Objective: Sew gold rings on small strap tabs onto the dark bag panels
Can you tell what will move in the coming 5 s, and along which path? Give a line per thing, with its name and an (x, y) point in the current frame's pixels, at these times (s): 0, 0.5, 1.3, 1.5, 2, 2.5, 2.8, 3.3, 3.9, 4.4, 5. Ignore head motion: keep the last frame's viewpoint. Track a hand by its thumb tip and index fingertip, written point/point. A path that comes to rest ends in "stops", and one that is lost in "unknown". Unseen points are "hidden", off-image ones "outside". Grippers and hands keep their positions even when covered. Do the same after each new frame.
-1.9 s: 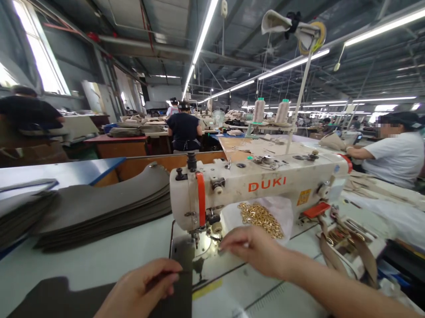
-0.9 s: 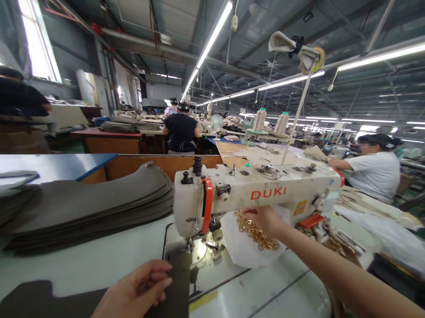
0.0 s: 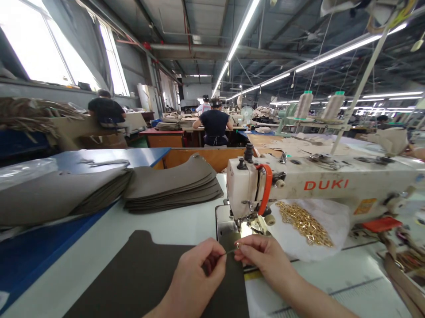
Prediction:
dark bag panel: (158, 279) (158, 279) (158, 279) (158, 279) (158, 279) (158, 279) (158, 279) (158, 279) (160, 294) (166, 306) (167, 293)
small dark strap tab: (229, 253) (229, 251) (228, 257) (228, 257) (230, 264) (232, 259) (230, 258) (235, 266) (234, 248) (236, 248) (244, 251)
gold ring: (237, 246) (235, 248) (233, 256) (233, 255) (230, 262) (230, 259) (228, 258) (231, 266) (227, 249) hidden hidden
left hand: (221, 258)/(224, 267) (221, 257)/(224, 265) (230, 248)/(228, 250) (236, 256)/(232, 254) (223, 267)/(224, 266) (230, 270)/(222, 262) (228, 262)/(218, 263) (224, 265)/(227, 258) (220, 269)/(224, 244) (234, 250)/(236, 258) (232, 249)/(235, 260)
right hand: (237, 248)/(234, 249) (237, 253)/(233, 254) (232, 256)/(235, 257) (234, 253)/(235, 256) (233, 279)/(234, 270) (237, 263)/(239, 269) (235, 261)/(235, 262) (245, 272)/(242, 278) (238, 252)/(237, 254) (236, 249)/(238, 255) (257, 290)/(247, 283)

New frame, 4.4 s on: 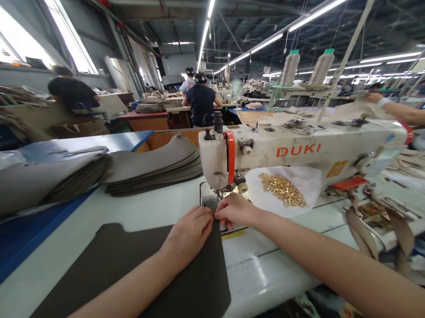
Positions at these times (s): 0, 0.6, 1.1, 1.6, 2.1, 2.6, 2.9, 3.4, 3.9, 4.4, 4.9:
dark bag panel: (143, 269) (144, 258) (147, 249) (150, 247) (150, 248) (150, 249) (146, 252) (161, 237) (167, 223) (166, 228) (164, 229)
small dark strap tab: (215, 217) (222, 219) (219, 216) (221, 217) (221, 217) (220, 215) (216, 214) (221, 206) (221, 200) stops
left hand: (212, 219)/(215, 225) (211, 218)/(214, 227) (211, 217)/(214, 225) (212, 216)/(217, 224) (214, 215)/(216, 224) (214, 216)/(215, 225) (213, 217)/(218, 224) (219, 207)/(222, 213) (219, 199)/(223, 205) (217, 201)/(223, 204) (212, 208)/(222, 205)
right hand: (216, 218)/(217, 223) (232, 248)/(224, 244) (217, 247)/(215, 243) (218, 249)/(213, 246) (217, 246)/(214, 246) (217, 245)/(214, 237) (218, 239)/(213, 231) (226, 225)/(225, 224) (227, 218)/(224, 216) (226, 219)/(222, 215) (226, 226)/(222, 224)

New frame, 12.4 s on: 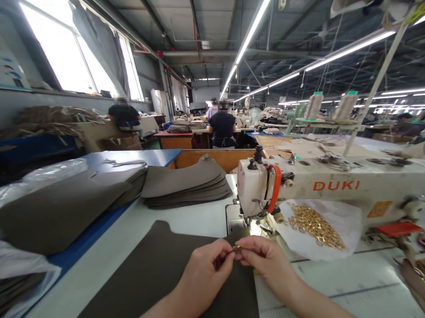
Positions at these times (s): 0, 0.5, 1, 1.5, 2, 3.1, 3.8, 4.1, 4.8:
dark bag panel: (169, 274) (169, 274) (169, 274) (169, 274) (169, 274) (169, 274) (169, 274) (177, 271) (178, 280)
small dark strap tab: (232, 251) (237, 253) (237, 257) (234, 261) (239, 263) (239, 255) (253, 271) (252, 252) (247, 243)
gold ring: (236, 247) (240, 252) (240, 258) (240, 257) (237, 263) (237, 256) (247, 271) (245, 250) hidden
left hand: (230, 256)/(233, 265) (235, 257)/(236, 268) (240, 253)/(236, 256) (245, 260)/(240, 261) (239, 270)/(235, 266) (235, 260)/(231, 257) (241, 269)/(242, 260) (231, 254)/(238, 235) (245, 244)/(247, 255)
right hand: (237, 251)/(234, 249) (244, 255)/(232, 256) (240, 260)/(241, 258) (240, 258)/(242, 256) (239, 275)/(241, 263) (244, 259)/(244, 253) (262, 277)/(262, 278) (253, 255)/(256, 256) (245, 245)/(248, 250)

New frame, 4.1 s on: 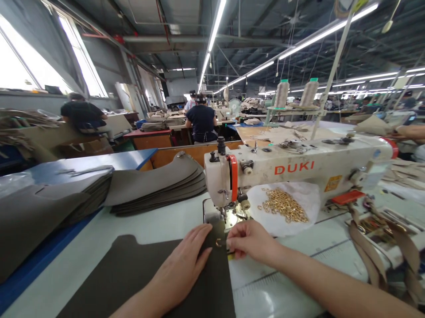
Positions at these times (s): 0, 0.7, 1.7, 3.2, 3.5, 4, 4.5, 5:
dark bag panel: (149, 277) (151, 286) (152, 287) (158, 273) (157, 274) (157, 275) (153, 280) (166, 263)
small dark strap tab: (225, 243) (221, 236) (224, 235) (228, 235) (228, 235) (228, 235) (222, 235) (226, 224)
left hand: (206, 249)/(213, 229) (218, 237)/(221, 247) (218, 237)/(222, 244) (220, 235)/(224, 241) (220, 236)/(223, 241) (220, 236)/(224, 242) (217, 238)/(225, 241) (223, 226)/(229, 230)
right hand: (226, 245)/(229, 246) (220, 238)/(223, 242) (228, 241)/(230, 248) (226, 271)/(225, 269) (226, 272)/(224, 271) (225, 269)/(222, 267) (224, 261)/(219, 252) (232, 243)/(230, 241)

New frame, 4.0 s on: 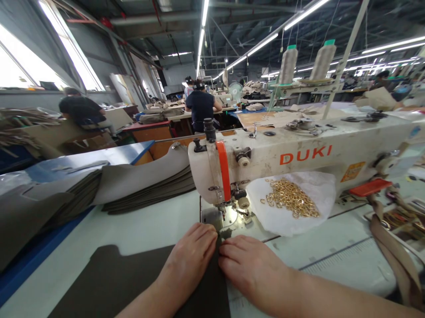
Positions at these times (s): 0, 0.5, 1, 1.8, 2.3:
dark bag panel: (144, 283) (138, 290) (155, 268) (159, 257) (160, 258)
small dark strap tab: (225, 234) (218, 235) (224, 221) (223, 216) (224, 215)
left hand: (216, 236)/(221, 242) (212, 240)/(221, 242) (220, 224)/(227, 228) (219, 216)/(226, 218) (219, 215)/(225, 218)
right hand: (223, 273)/(219, 270) (222, 264)/(216, 253) (231, 242)/(228, 239) (230, 235)/(227, 233) (229, 236)/(225, 231)

